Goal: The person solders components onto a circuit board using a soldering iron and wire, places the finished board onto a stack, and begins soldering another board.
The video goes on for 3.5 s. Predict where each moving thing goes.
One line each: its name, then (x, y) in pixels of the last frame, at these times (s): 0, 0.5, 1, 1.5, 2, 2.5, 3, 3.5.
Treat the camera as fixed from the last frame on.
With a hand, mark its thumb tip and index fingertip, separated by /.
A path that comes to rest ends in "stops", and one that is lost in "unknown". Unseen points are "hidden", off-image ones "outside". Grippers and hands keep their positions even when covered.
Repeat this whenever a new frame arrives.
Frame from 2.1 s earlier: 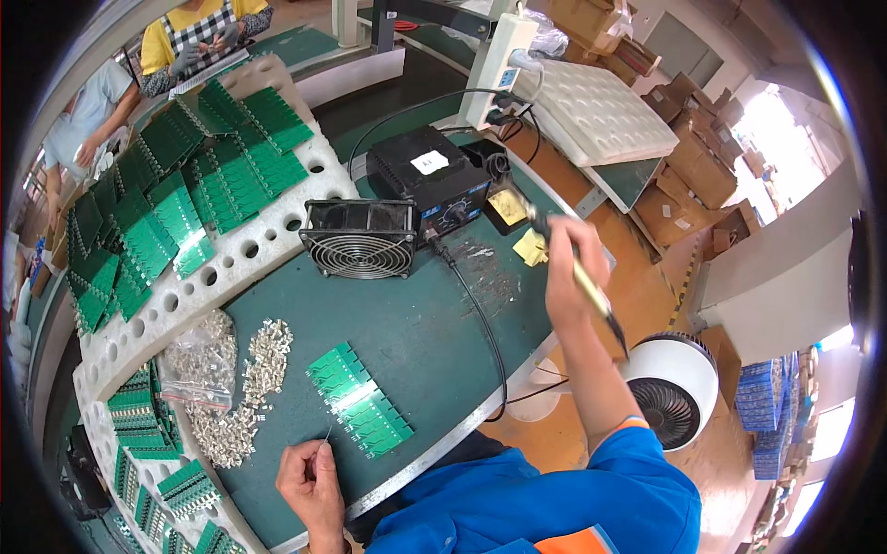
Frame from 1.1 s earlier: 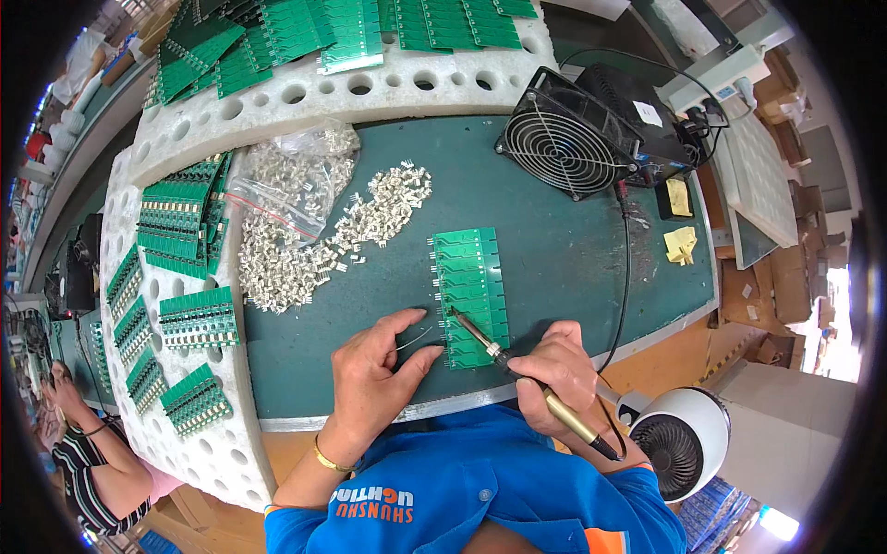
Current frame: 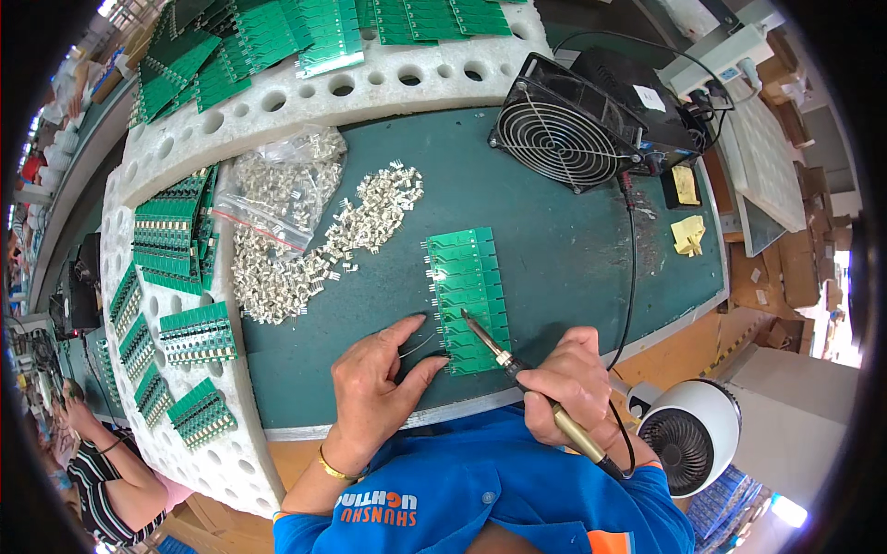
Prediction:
gold-handled soldering iron: (541, 393) (528, 393) (525, 394) (538, 390) (562, 353) (550, 393) (538, 399) (534, 397)
right hand: (522, 388)/(523, 377) (511, 387)/(511, 377) (507, 388)/(507, 379) (519, 385)/(521, 377) (537, 361)/(536, 346) (529, 404)/(527, 379) (515, 407)/(519, 382) (511, 399)/(514, 382)

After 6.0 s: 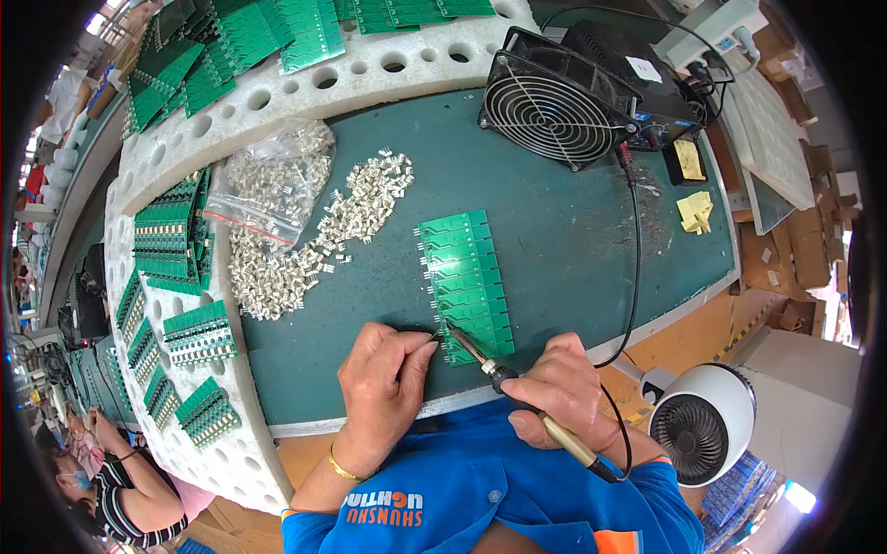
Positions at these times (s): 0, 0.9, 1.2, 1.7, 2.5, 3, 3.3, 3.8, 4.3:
thin solder wire: hidden (431, 334) (410, 340) (429, 346) (437, 345) stops
right hand: (498, 416)/(506, 386) (502, 426)/(511, 391) (516, 429)/(522, 390) (513, 420)/(520, 389) (508, 407)/(513, 386) stops

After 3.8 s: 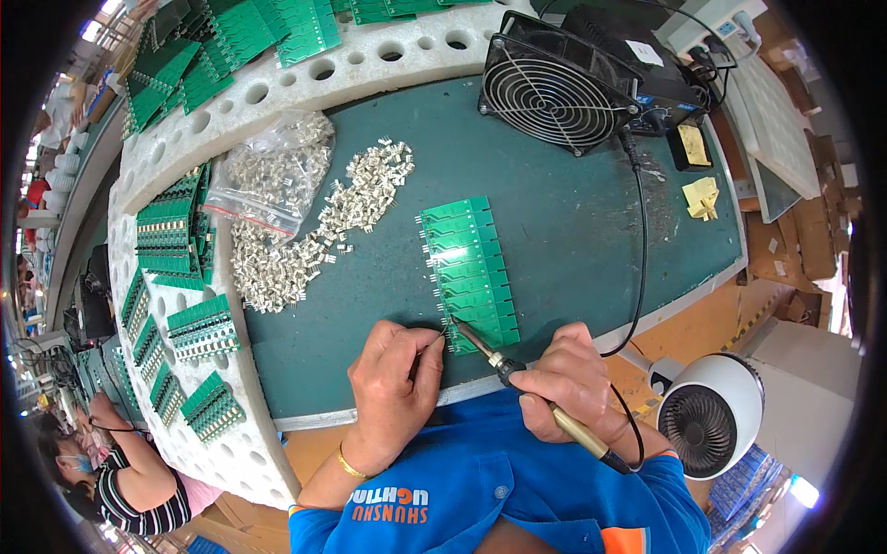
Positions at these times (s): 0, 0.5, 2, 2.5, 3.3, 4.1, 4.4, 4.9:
gold-handled soldering iron: (535, 392) (536, 396) (529, 403) (526, 409) (540, 403) stops
thin solder wire: (445, 331) (446, 333) (445, 334) (446, 334) (433, 329) (422, 344) stops
left hand: (436, 341)/(433, 341) (438, 342)/(435, 342) (436, 345)/(435, 343) (437, 344)/(436, 342) (427, 341)/(423, 340) (453, 359)/(429, 321) stops
right hand: (514, 393)/(515, 380) (513, 396)/(515, 384) (504, 411)/(512, 390) (498, 420)/(509, 393) (514, 411)/(525, 391) (511, 397)/(514, 385) (518, 400)/(525, 387) (511, 405)/(519, 388)

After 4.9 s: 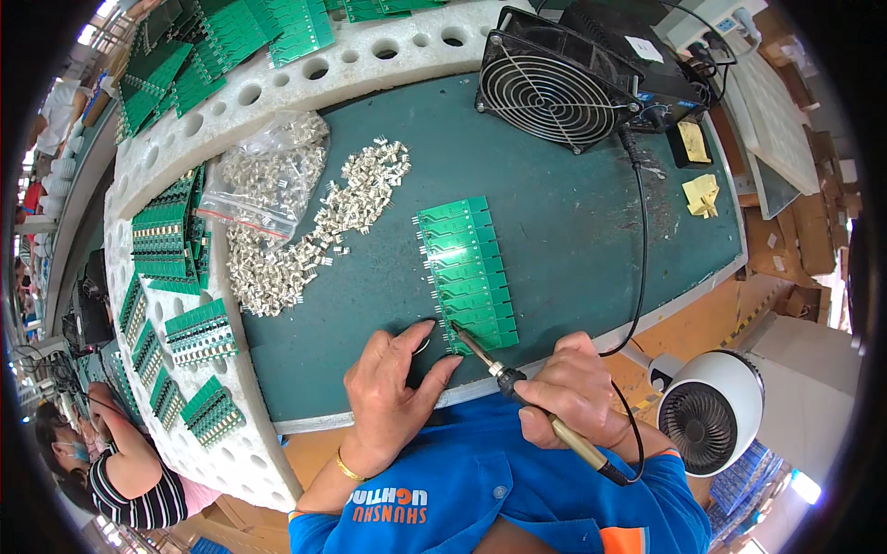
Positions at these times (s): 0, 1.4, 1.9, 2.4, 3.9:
thin solder wire: (421, 346) (435, 334) (438, 333) (440, 333) (447, 339)
left hand: (452, 361)/(429, 324) (423, 339)/(420, 338) (426, 338)/(422, 335) (427, 337)/(424, 335) (436, 346)/(435, 342)

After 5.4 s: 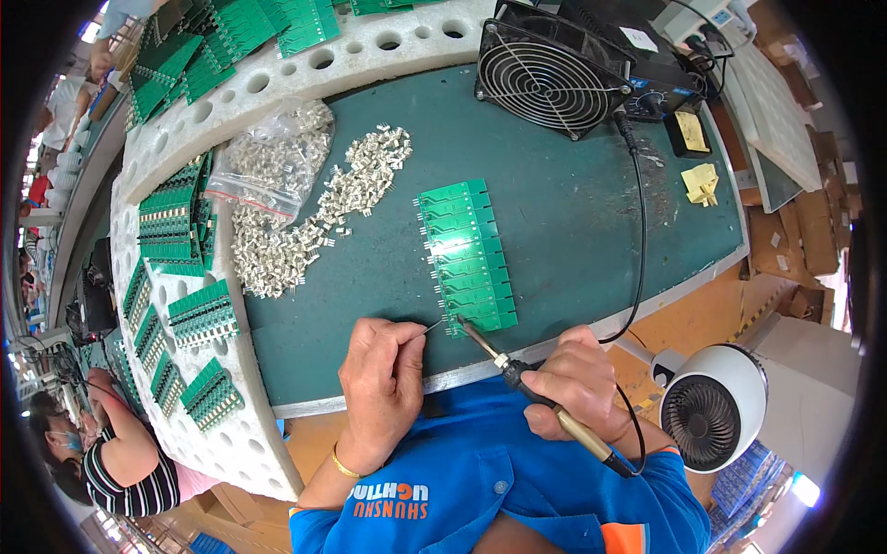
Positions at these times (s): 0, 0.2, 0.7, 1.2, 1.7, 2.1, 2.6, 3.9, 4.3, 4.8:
gold-handled soldering iron: (542, 393) (542, 389) (556, 370) (565, 340) (553, 375) (539, 393) (540, 394) (538, 394) (536, 398) (546, 396)
right hand: (510, 413)/(525, 380) (512, 406)/(526, 372) (531, 362)/(535, 356) (538, 337)/(539, 331) (530, 370)/(534, 362) (507, 411)/(523, 376) (509, 413)/(525, 378) (508, 409)/(523, 381) (506, 412)/(522, 384) (518, 404)/(531, 382)

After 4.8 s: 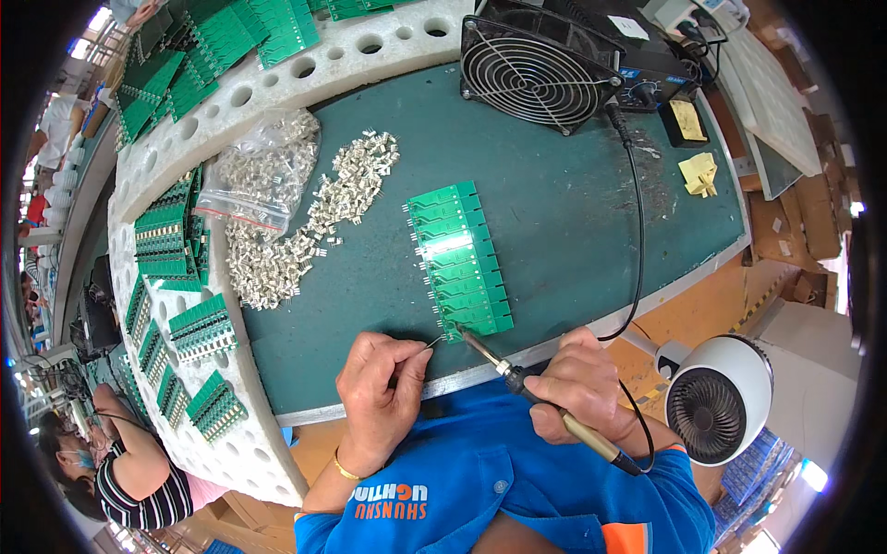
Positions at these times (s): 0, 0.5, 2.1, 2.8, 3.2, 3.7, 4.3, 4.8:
gold-handled soldering iron: (545, 399) (561, 376) (543, 400) (542, 400) (542, 401) stops
thin solder wire: (435, 342) (403, 353) (444, 344) (448, 344) stops
left hand: (425, 352)/(418, 349) (397, 358)/(388, 363) (435, 356)/(430, 356) (440, 357)/(437, 358) stops
right hand: (517, 408)/(529, 385) (540, 402)/(541, 368) (519, 417)/(525, 387) (518, 415)/(522, 386) (518, 414)/(522, 389) (511, 434)/(520, 400) stops

